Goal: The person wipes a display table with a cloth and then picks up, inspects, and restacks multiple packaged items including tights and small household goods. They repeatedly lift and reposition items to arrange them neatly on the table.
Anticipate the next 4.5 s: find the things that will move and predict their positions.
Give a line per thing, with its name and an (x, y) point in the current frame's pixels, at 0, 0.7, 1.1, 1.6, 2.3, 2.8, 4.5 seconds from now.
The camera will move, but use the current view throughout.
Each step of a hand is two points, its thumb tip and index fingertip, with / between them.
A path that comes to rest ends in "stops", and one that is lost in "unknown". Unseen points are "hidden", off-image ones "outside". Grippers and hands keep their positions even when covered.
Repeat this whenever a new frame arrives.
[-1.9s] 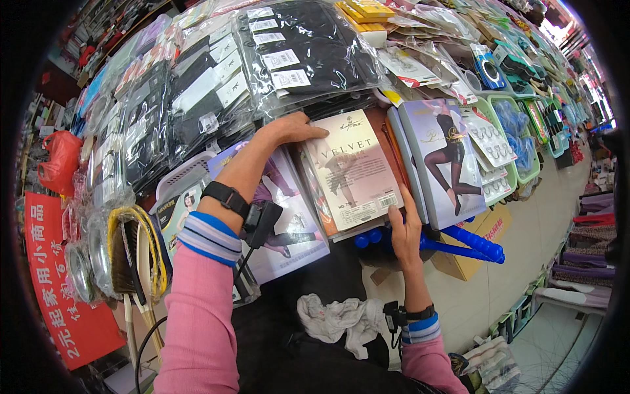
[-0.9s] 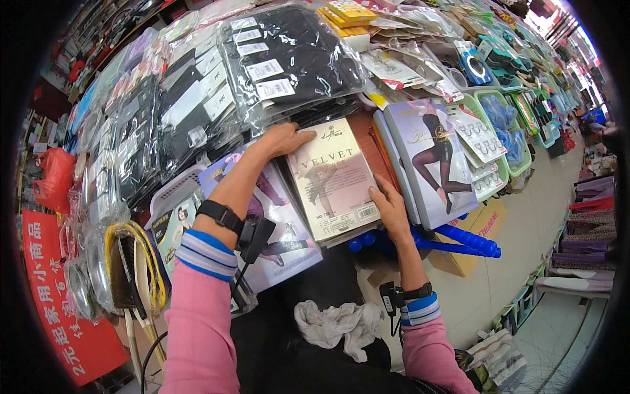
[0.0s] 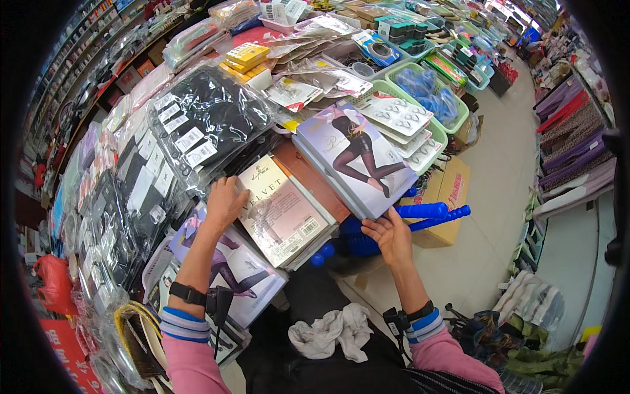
stack of cream Velvet tights packs: (282, 212) (290, 199) stops
lavender tights package: (354, 160) (346, 180) (284, 208) (274, 255) (263, 262) (265, 252) (240, 246)
lavender tights package: hidden hidden (351, 163) (349, 163) (369, 156) (360, 170) (315, 224)
left hand: (246, 193)/(234, 180) (308, 222)/(292, 197) (266, 238)/(262, 221) (257, 280)/(251, 259) (250, 277)/(245, 261) (253, 262)/(250, 250) (266, 256)/(273, 241)
right hand: (393, 207)/(379, 208) (381, 231)/(373, 221) (363, 234)/(350, 233) (373, 206)/(363, 210) (409, 184)/(398, 187) (408, 222)/(390, 205) (380, 252)/(367, 221)

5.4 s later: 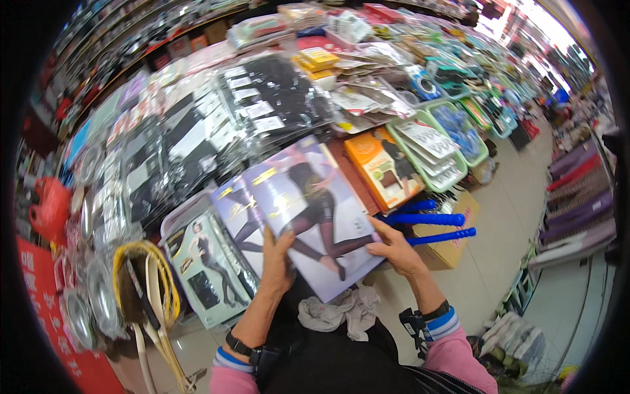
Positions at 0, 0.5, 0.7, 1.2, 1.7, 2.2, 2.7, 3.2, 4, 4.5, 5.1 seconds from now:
lavender tights package: (313, 215) (293, 228) (292, 229) (291, 229) (292, 229) (291, 229) (292, 228) (280, 229) (287, 228) (288, 226) (320, 204)
left hand: (291, 235)/(281, 215) (264, 241)/(260, 223) (265, 242)/(261, 223) (264, 242)/(261, 224) (264, 242)/(261, 223) (264, 241)/(261, 224) (264, 241)/(263, 227) (250, 239)/(258, 225) (256, 240)/(264, 228) (261, 239)/(264, 224) (294, 220)/(280, 200)
right hand: (368, 250)/(364, 218) (391, 214)/(387, 216) (393, 207)/(387, 211) (390, 198)/(386, 202) (388, 203)/(385, 206) (388, 204)/(385, 207) (389, 203)/(384, 207) (378, 213)/(371, 218) (366, 221)/(362, 220) (371, 227)/(366, 237) (389, 237)/(383, 215)

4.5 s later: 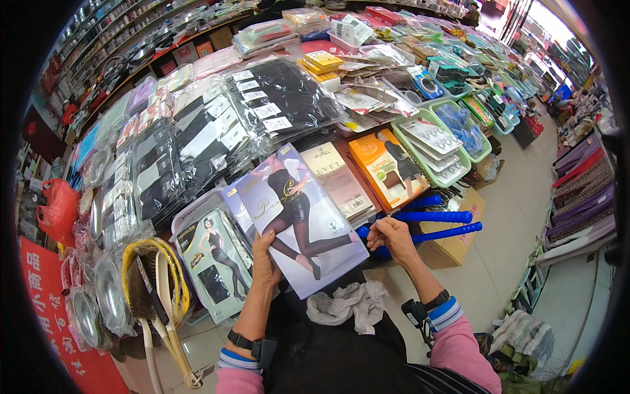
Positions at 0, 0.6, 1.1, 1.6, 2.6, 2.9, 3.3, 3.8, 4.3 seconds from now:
lavender tights package: (297, 221) (329, 198) (376, 181) (415, 173) (364, 190) (312, 202) (276, 223) (269, 230) (268, 230)
left hand: (271, 233)/(274, 219) (303, 213)/(290, 195) (354, 202)/(329, 180) (299, 238)/(289, 217) (307, 254)/(298, 235) (288, 234)/(273, 221) (242, 238)/(240, 220) (236, 241)/(240, 228) (232, 240)/(242, 228)
right hand: (378, 221)/(373, 231) (396, 228)/(389, 209) (418, 212)/(411, 200) (443, 203)/(448, 191) (413, 208)/(408, 196) (369, 221)/(366, 203) (337, 248)/(334, 224) (374, 209)/(369, 210) (363, 203)/(362, 206)

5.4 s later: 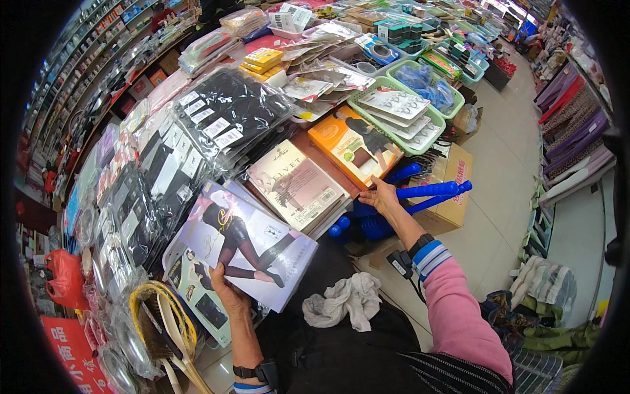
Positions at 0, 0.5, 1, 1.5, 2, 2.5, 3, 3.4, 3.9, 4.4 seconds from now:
lavender tights package: hidden hidden hidden hidden (245, 272) (251, 236) stops
lavender tights package: (248, 245) (249, 245) (251, 241) (250, 239) (259, 232) (339, 167) (371, 156) (367, 145) stops
left hand: (219, 267)/(221, 251) (220, 267)/(220, 251) (223, 263)/(218, 246) (215, 260)/(228, 253) (220, 257)/(221, 249) (234, 256)/(221, 251) stops
right hand: (372, 174)/(368, 181) (374, 172)/(371, 180) (343, 206)/(341, 209) (305, 244)/(308, 235) (318, 224)/(316, 226) (400, 176)/(387, 168) (418, 162)/(409, 163) (415, 151)/(405, 154) (406, 151)/(402, 149) (399, 155)/(396, 158)

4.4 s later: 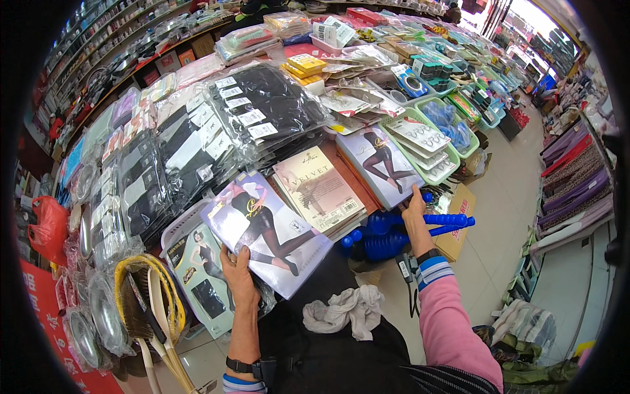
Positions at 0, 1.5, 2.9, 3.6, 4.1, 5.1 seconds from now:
stack of cream Velvet tights packs: (317, 189) (317, 189) (317, 187) (317, 187) (334, 179) (333, 179)
lavender tights package: (266, 232) (265, 234) hidden (266, 234) (266, 233) (252, 217)
right hand: (413, 184)/(410, 186) (369, 212)/(365, 217) (355, 202)/(352, 209) (357, 201)/(354, 198) (370, 199)/(369, 197) (370, 200)/(364, 197)

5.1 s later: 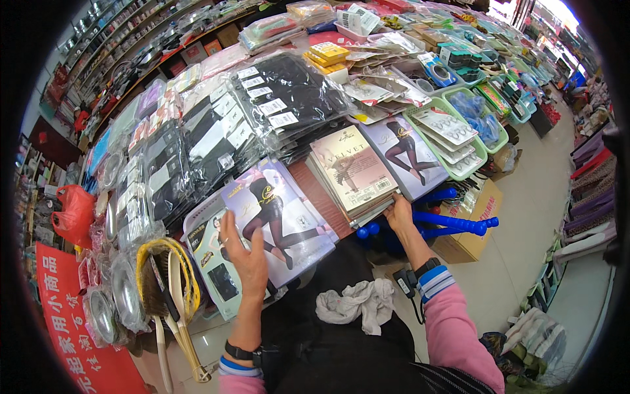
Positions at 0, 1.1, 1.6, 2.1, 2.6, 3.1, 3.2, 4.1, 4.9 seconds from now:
stack of cream Velvet tights packs: (354, 169) (342, 179) (346, 176) (350, 175) (357, 174) (357, 171) (358, 171) (358, 170) (349, 174)
left hand: (257, 232)/(230, 214) (327, 180)/(327, 185) (321, 165)/(321, 173) (326, 165)/(315, 179) (335, 169)/(324, 180) (337, 170)/(328, 178) (338, 165)/(327, 175) (334, 159)/(324, 152) (276, 262)/(252, 240)
right hand: (393, 191)/(388, 188) (382, 196)/(379, 189) (384, 199)/(384, 188) (390, 201)/(390, 192) (393, 205)/(389, 198) (392, 205)/(389, 198) (393, 205)/(390, 197) (396, 204)/(393, 198) (331, 235)/(332, 222)

